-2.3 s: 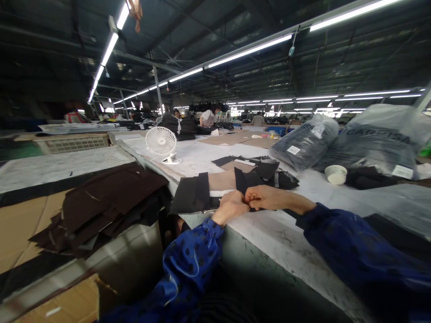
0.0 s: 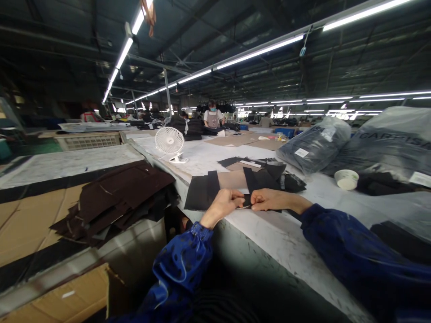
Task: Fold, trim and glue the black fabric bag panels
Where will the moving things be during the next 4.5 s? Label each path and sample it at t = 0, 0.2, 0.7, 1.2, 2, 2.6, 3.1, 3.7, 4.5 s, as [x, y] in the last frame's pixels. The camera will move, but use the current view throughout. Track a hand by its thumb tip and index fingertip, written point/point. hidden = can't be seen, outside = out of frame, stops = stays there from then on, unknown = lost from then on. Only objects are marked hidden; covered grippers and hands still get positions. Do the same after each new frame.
brown fabric bag panel with black lining and tan pocket: [233, 185] [233, 185] [232, 186] [231, 186] [239, 184] [239, 185] [240, 185] stops
right hand: [252, 210]/[253, 206] [252, 210]/[253, 206] [247, 209]/[253, 207] [238, 207]/[255, 207] [247, 208]/[251, 207] [245, 210]/[251, 206] [253, 205]/[256, 201] [243, 207]/[245, 205] [239, 205]/[244, 205]

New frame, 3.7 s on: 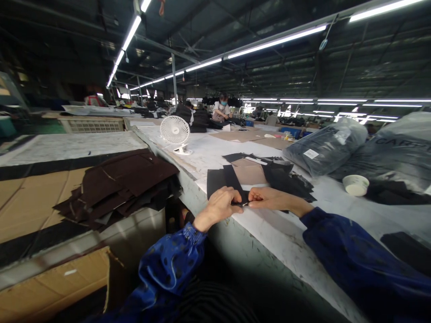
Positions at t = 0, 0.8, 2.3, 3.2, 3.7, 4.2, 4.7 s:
left hand: [241, 209]/[241, 204] [242, 202]/[238, 200] [234, 202]/[232, 203] unknown
right hand: [250, 205]/[252, 203] [244, 202]/[249, 203] [240, 202]/[244, 202] [233, 196]/[236, 199] [230, 204]/[235, 198] [231, 203]/[235, 199] [244, 192]/[251, 187]

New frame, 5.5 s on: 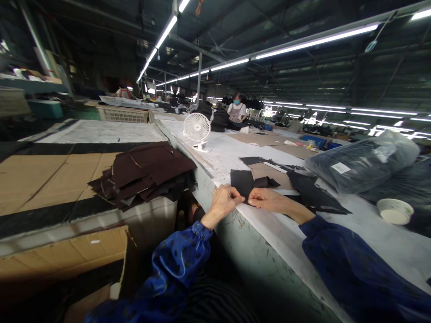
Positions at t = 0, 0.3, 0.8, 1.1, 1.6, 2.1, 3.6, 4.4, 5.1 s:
brown fabric bag panel with black lining and tan pocket: [276, 183] [276, 183] [274, 182] [274, 182] [272, 182] [273, 182] [285, 170] [262, 172] [263, 173]
left hand: [244, 199]/[241, 201] [240, 198]/[239, 202] [232, 193]/[233, 191] [235, 198]/[239, 200] [237, 199]/[237, 203] [232, 200]/[235, 190] [257, 167]/[251, 166] [239, 170]/[239, 163] [235, 169]/[237, 156]
right hand: [249, 203]/[251, 204] [249, 203]/[251, 203] [245, 202]/[252, 204] [243, 200]/[251, 204] [242, 200]/[251, 204] [241, 202]/[251, 205] [259, 179]/[257, 169] [290, 166]/[282, 163] [291, 161]/[281, 160]

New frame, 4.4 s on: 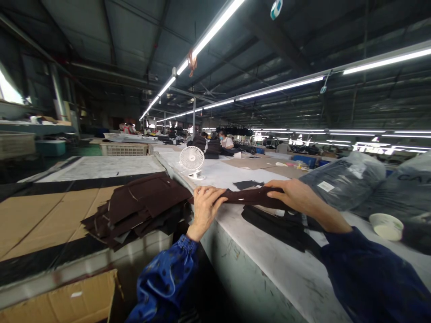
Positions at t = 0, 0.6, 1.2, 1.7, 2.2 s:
brown fabric bag panel with black lining and tan pocket: [248, 197] [248, 198] [209, 166] [148, 176] [189, 207]
left hand: [227, 197]/[226, 190] [224, 196]/[224, 184] [179, 165]/[177, 166] [141, 159]/[141, 158] [170, 169]/[175, 170]
right hand: [270, 190]/[264, 187] [269, 186]/[262, 185] [275, 177]/[271, 172] [272, 183]/[269, 179] [235, 203]/[234, 183]

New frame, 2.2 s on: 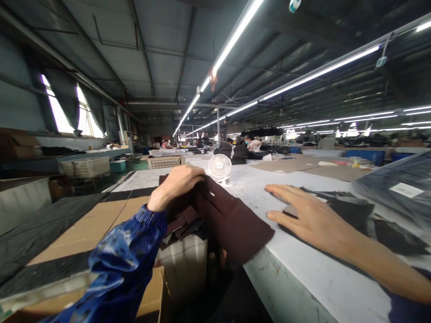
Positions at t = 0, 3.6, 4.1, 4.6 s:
brown fabric bag panel with black lining and tan pocket: [221, 214] [254, 288] hidden hidden
right hand: [268, 211]/[265, 190] [263, 223]/[252, 210] [305, 180]/[298, 179] [313, 218]/[312, 219]

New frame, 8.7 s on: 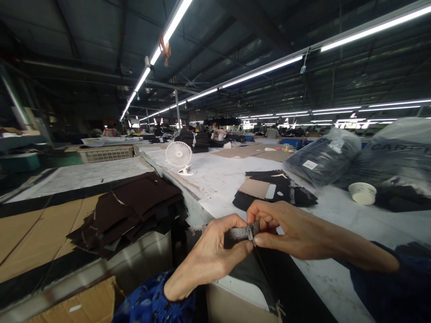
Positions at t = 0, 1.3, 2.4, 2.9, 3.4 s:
black fabric bag panel with tan pocket and grey edge: [246, 283] [244, 287] [239, 285] [261, 286] [287, 262]
left hand: [251, 244]/[246, 244] [241, 255]/[245, 247] [247, 228]/[249, 240] [209, 202]/[223, 214] [217, 228]/[220, 218]
right hand: [257, 238]/[254, 230] [253, 243]/[252, 237] [270, 226]/[254, 213] [283, 219]/[277, 224] [282, 183]/[281, 189]

